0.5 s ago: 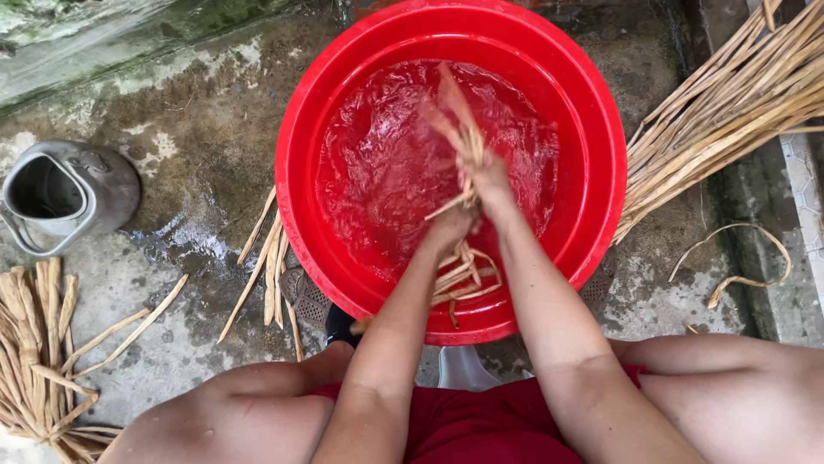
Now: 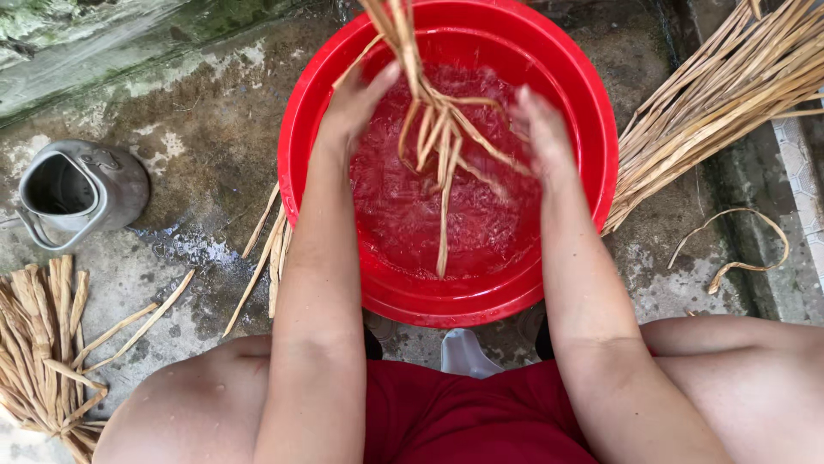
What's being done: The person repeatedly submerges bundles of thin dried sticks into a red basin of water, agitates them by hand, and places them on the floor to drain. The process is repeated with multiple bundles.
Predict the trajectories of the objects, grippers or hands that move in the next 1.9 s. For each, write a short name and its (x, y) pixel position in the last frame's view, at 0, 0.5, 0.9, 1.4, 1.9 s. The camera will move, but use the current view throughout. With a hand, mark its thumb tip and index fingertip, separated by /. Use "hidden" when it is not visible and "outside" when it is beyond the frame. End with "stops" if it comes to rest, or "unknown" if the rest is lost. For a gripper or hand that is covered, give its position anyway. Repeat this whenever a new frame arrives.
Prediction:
small bundle of dried sticks: (420, 88) (423, 126) (415, 132) (420, 141) (426, 145)
left hand: (405, 71)/(363, 64) (448, 197)/(424, 186) (417, 183)/(415, 184) (431, 194)/(413, 194) (432, 225)/(431, 224)
right hand: (519, 86)/(519, 91) (450, 197)/(456, 183) (480, 159)/(493, 156) (440, 208)/(442, 203) (446, 232)/(449, 218)

